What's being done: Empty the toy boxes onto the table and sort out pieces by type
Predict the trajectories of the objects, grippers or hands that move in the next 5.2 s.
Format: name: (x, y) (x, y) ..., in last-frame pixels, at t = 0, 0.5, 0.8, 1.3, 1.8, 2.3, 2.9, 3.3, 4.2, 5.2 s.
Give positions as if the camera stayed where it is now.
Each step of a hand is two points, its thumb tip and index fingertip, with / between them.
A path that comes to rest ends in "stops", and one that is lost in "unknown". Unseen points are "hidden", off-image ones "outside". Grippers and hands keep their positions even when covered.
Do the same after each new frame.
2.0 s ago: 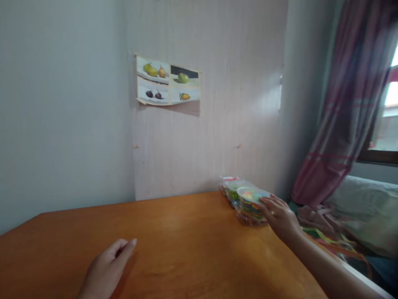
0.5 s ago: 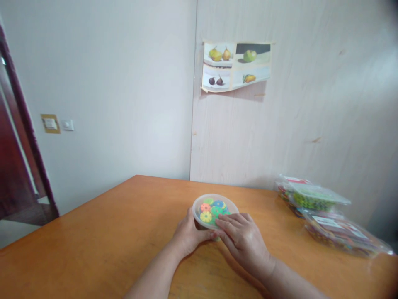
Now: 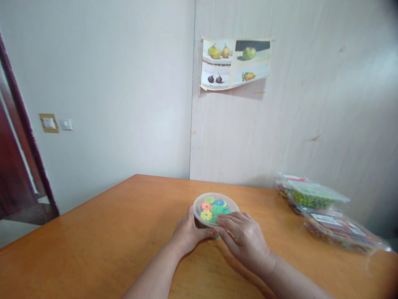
round clear plastic tub: (215, 220) (215, 219) (215, 219) (214, 221) (215, 221) (215, 222) (216, 225) (218, 225) (219, 230) (220, 232)
colorful flower-shaped toy discs: (213, 215) (214, 214) (214, 213) (213, 213) (216, 217) (215, 218) (216, 220) (218, 220) (218, 225) (219, 229)
right hand: (219, 230)/(216, 225) (220, 226)/(217, 223) (217, 225)/(215, 224) (214, 228)/(212, 223) (232, 230)/(233, 205) (233, 226)/(231, 211) (238, 215)/(233, 204) (237, 214)/(232, 203) (239, 210)/(233, 203) (232, 206)/(228, 201)

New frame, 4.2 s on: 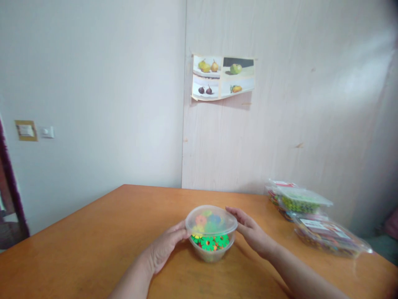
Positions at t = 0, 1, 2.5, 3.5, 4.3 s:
round clear plastic tub: (211, 243) (212, 246) (217, 240) (214, 241) (132, 252)
round translucent lid: (211, 220) (213, 221) (179, 200) (147, 195) (147, 195)
colorful flower-shaped toy discs: (210, 238) (211, 242) (218, 239) (213, 237) (129, 251)
left hand: (193, 234)/(202, 217) (194, 223)/(202, 216) (147, 215)/(149, 215) (151, 216)/(150, 214) (94, 215)/(110, 214)
right hand: (231, 221)/(225, 213) (224, 216)/(220, 211) (182, 191)/(185, 191) (219, 271)/(222, 259) (131, 245)/(131, 248)

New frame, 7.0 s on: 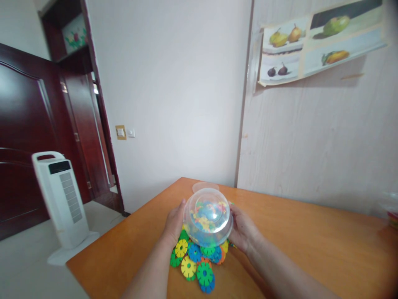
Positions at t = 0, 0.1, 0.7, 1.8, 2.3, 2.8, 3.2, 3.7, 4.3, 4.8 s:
round clear plastic tub: (208, 217) (209, 216) (236, 189) (224, 187) stops
colorful flower-shaped toy discs: (201, 249) (202, 252) (204, 237) (204, 237) (204, 237) (204, 235) (215, 230) (219, 235) stops
left hand: (187, 201)/(193, 206) (187, 201)/(193, 206) (185, 201)/(191, 206) (182, 200)/(190, 204) (174, 198)/(184, 199) (177, 198)/(187, 203) (179, 198)/(184, 203) unknown
right hand: (225, 203)/(216, 204) (225, 204)/(217, 205) (252, 181)/(250, 184) (224, 188)/(222, 188) (221, 203)/(218, 194) (211, 278)/(202, 241) (232, 252)/(229, 221) (330, 255)/(320, 232) outside outside

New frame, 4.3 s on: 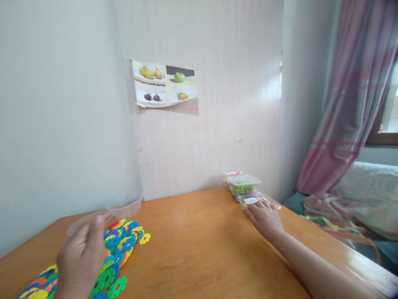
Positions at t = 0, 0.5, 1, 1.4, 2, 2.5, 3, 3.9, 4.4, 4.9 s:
rectangular clear plastic box: (259, 208) (217, 232) (186, 250) (183, 247) (180, 248) (180, 250) stops
rectangular clear lid with white label: (259, 202) (217, 222) (184, 237) (181, 236) (176, 239) (175, 241) (173, 244) (170, 248) (172, 245) (172, 243)
colorful triangular toy pieces: (239, 220) (222, 230) (187, 250) (184, 248) (180, 250) (180, 251) (186, 258) (186, 257) (182, 257) (183, 253)
left hand: (100, 220)/(110, 217) (178, 237)/(182, 236) (173, 253)/(164, 228) (186, 265)/(161, 227) (184, 263)/(172, 227) (181, 259)/(162, 227) (183, 262)/(160, 225) (182, 263)/(171, 225) stops
right hand: (248, 210)/(248, 212) (202, 243)/(205, 245) (198, 266)/(185, 221) (198, 262)/(186, 224) (188, 263)/(182, 236) (185, 263)/(181, 238) (172, 274)/(165, 228) (167, 266)/(160, 240) (210, 264)/(188, 229) (205, 255)/(189, 235)

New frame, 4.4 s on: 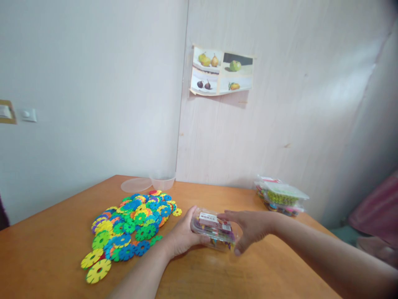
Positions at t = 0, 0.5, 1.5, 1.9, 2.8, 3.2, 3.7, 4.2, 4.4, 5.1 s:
rectangular clear plastic box: (215, 235) (214, 233) (215, 233) (214, 234) (215, 234) (216, 236) (216, 237) (215, 233) (215, 233) (200, 227)
rectangular clear lid with white label: (215, 223) (214, 221) (215, 220) (214, 220) (213, 218) (219, 210) (219, 199) (231, 207) (230, 210) (229, 215)
colorful triangular toy pieces: (216, 238) (215, 234) (215, 234) (215, 235) (217, 234) (216, 232) (216, 233) (216, 233) (216, 233) (199, 228)
left hand: (212, 241)/(203, 207) (212, 244)/(204, 209) (209, 233)/(197, 206) (205, 229)/(197, 205) (207, 231)/(198, 205) (204, 225)/(198, 205) (204, 224)/(197, 207) (201, 217)/(195, 209) (198, 215)/(195, 219) (181, 208)/(181, 213)
right hand: (242, 256)/(219, 216) (237, 246)/(220, 222) (233, 234)/(229, 216) (237, 230)/(229, 219) (233, 219)/(234, 221) (230, 221)/(230, 223) (237, 217)/(235, 224) (242, 213)/(241, 222) (243, 215)/(240, 228) (217, 226)/(213, 234)

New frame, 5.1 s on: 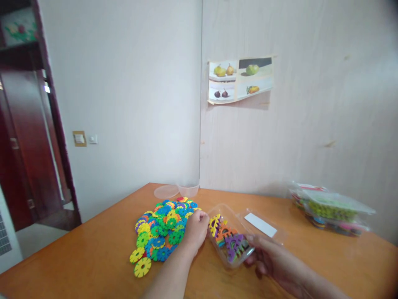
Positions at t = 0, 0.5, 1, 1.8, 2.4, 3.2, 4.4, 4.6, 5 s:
rectangular clear plastic box: (228, 237) (197, 207) (193, 210) (206, 183) (189, 179) (188, 181) stops
colorful triangular toy pieces: (227, 238) (197, 209) (203, 236) stops
left hand: (208, 215)/(208, 221) (171, 201)/(178, 201) (172, 200)/(179, 200) (174, 200)/(180, 201) (176, 200)/(183, 205) (176, 201)/(181, 204) (180, 197)/(183, 202) (186, 198)/(188, 202) (206, 210)/(206, 208)
right hand: (248, 237)/(243, 246) (201, 218)/(205, 203) (201, 217)/(201, 197) (220, 183)/(220, 188) (201, 174)/(202, 176) (200, 176)/(202, 177) (239, 201)/(242, 194) (252, 217)/(252, 202) unknown

